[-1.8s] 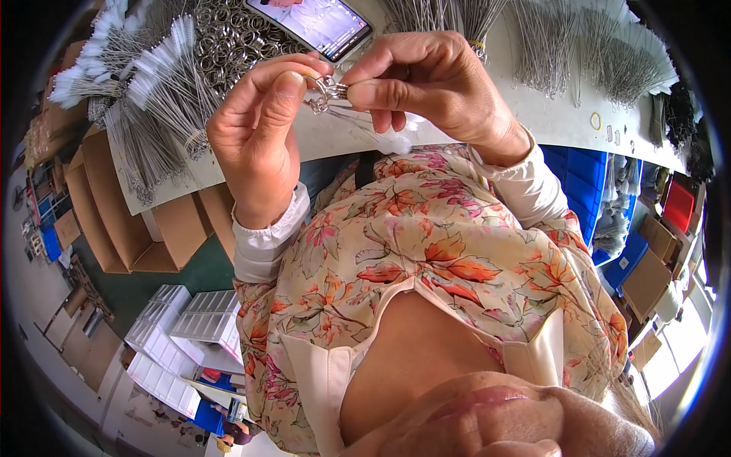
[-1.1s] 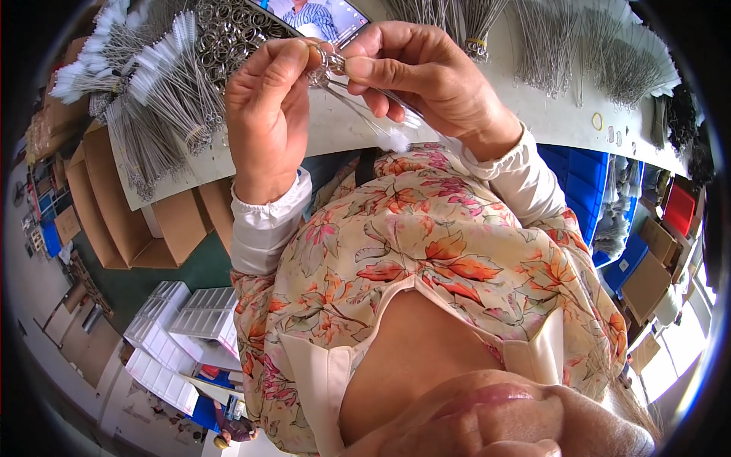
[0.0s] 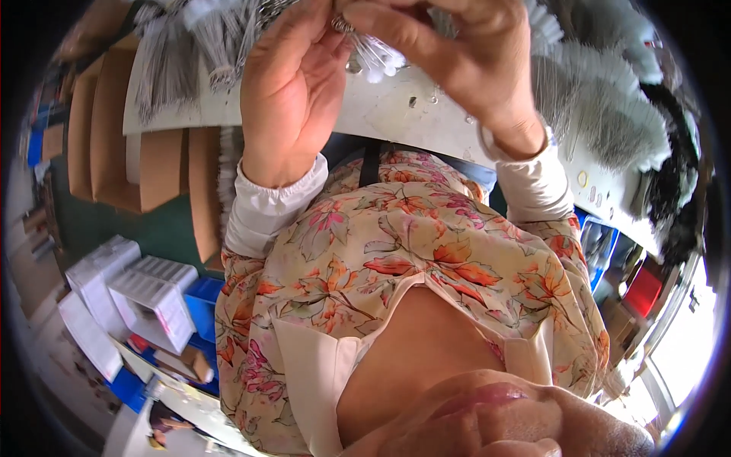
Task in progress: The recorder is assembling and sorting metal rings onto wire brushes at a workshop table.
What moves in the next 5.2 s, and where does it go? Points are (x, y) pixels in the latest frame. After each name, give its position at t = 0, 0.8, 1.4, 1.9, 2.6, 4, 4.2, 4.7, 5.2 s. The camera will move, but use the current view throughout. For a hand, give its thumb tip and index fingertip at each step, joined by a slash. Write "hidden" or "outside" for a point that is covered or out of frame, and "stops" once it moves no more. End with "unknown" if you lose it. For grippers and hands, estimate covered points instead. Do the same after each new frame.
set of white wire brushes on a ring: (365, 48) (211, 235) (254, 203) (255, 194) hidden hidden hidden hidden hidden
cardboard box of brush sets: (215, 189) (215, 189) (215, 189) (215, 189) (177, 213) (254, 279) (258, 279) (240, 269) (236, 246)
left hand: (292, 6)/outside (210, 221)/(215, 209) (262, 195)/(268, 199) (260, 188)/(261, 192) (200, 210)/(195, 215) (284, 288)/(294, 287) (310, 254)/(317, 265) (259, 236)/(265, 240) (221, 300)/(219, 307)
right hand: (363, 8)/outside (235, 226)/(237, 217) (270, 129)/(263, 129) (278, 124)/(272, 124) (278, 121)/(268, 127) (286, 121)/(270, 128) (282, 123)/(269, 130) (280, 125)/(270, 130) (265, 156)/(253, 157)

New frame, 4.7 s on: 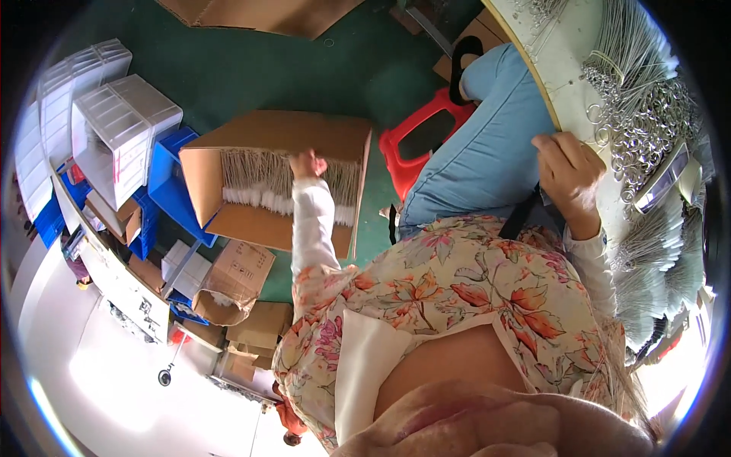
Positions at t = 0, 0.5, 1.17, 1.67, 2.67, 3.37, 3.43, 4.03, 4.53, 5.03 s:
cardboard box of brush sets: (278, 181) (268, 134) (281, 130) (330, 105) (337, 91) stops
left hand: (305, 141)/(308, 148) (203, 183)/(196, 188) (225, 210)/(231, 213) (274, 184)/(280, 188) (324, 112)/(309, 125) (309, 111)/(287, 131) (299, 109)/(282, 116) (324, 118)/(313, 131) (328, 84)/(319, 73) unknown
right hand: (547, 144)/(542, 140) (499, 142)/(496, 133) (378, 110)/(387, 106) (443, 64)/(457, 57) (428, 145)/(418, 125) (442, 147)/(437, 136) (444, 144)/(438, 135) (432, 148)/(425, 140) (447, 194)/(435, 182) (617, 317)/(614, 298)

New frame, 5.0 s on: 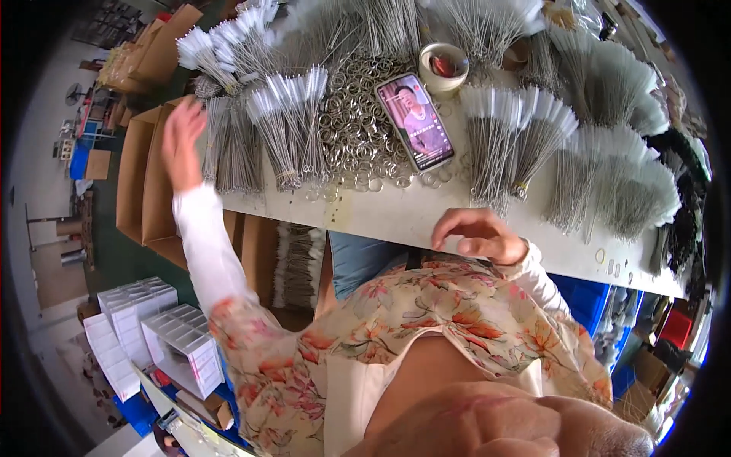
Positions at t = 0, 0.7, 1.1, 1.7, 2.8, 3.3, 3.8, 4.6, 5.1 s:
left hand: (184, 116)/(192, 102) (307, 28)/(298, 28) (330, 30)/(338, 23) (324, 24)/(330, 11) (321, 24)/(311, 32) (334, 31)/(321, 21) (312, 36)/(300, 34) (294, 44)/(286, 41) (294, 38)/(277, 43)
right hand: (458, 254)/(437, 248) (499, 112)/(485, 98) (376, 20)/(343, 18) (379, 23)/(352, 20) (376, 25)/(348, 21) (376, 27)/(360, 20) (371, 30)/(349, 25) (360, 26)/(356, 23) (363, 22)/(360, 21)

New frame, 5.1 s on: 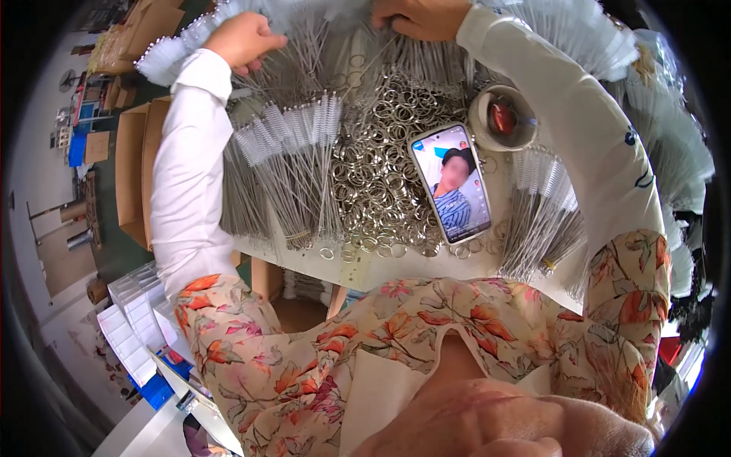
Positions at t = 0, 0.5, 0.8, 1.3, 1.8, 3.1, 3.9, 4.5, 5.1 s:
small bunch of white wire brushes: hidden hidden hidden hidden hidden (288, 212) (329, 216) (465, 312) (502, 313)
left hand: (292, 37)/(270, 43) (278, 14)/(278, 19) outside outside/(381, 3) outside (311, 258)/(339, 243) (350, 254)/(373, 244) (508, 276)/(516, 269) (490, 326)/(508, 283)
right hand: (391, 22)/(386, 20) (578, 34)/(568, 23) (512, 13)/(513, 6) (513, 7)/(515, 3) unknown

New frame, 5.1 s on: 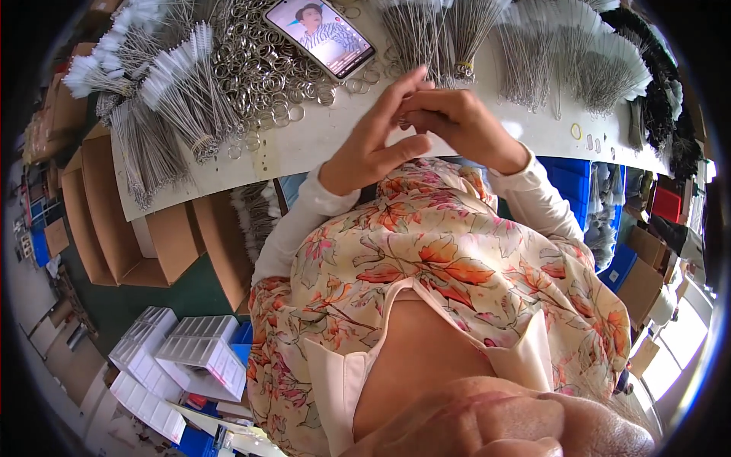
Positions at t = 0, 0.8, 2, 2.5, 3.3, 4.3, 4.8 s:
small bunch of white wire brushes: (449, 139) (501, 146) (435, 113) (457, 94) (381, 89) (450, 136) (425, 120)
metal split ring: hidden hidden (353, 103) (348, 112) (351, 79) (377, 132) (356, 127)
left hand: (432, 136)/(422, 79) (383, 90)/(377, 84) (342, 94)/(349, 84) (340, 112)/(352, 95) (345, 97)/(340, 62) (241, 112)/(241, 101) (157, 140)/(156, 149)
right hand: (415, 124)/(407, 120) (445, 138)/(444, 137) (369, 130)/(365, 121) (383, 139)/(367, 130) (371, 71)/(360, 82) (395, 141)/(390, 133) (408, 96)/(410, 90)

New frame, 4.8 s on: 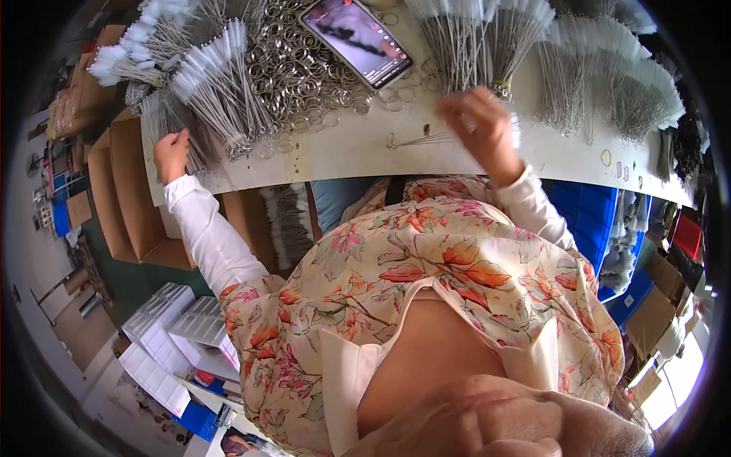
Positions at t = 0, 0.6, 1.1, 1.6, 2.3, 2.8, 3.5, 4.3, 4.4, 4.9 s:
bunch of assorted white wire brushes: hidden hidden hidden hidden hidden (227, 98) (423, 147) (495, 181) (497, 185) (572, 170)
left hand: (186, 131)/(185, 139) (174, 134)/(172, 126) (237, 84)/(231, 89) (228, 86)/(227, 83) (219, 104)/(229, 96) (245, 113)/(266, 98) (448, 116)/(454, 94) (460, 168)/(459, 153) (465, 172)/(462, 149) (394, 145)/(378, 137)
right hand: (445, 111)/(449, 106) (488, 27)/(496, 35) (589, 48)/(584, 48) (598, 59)/(593, 60) (639, 81)/(639, 79) unknown

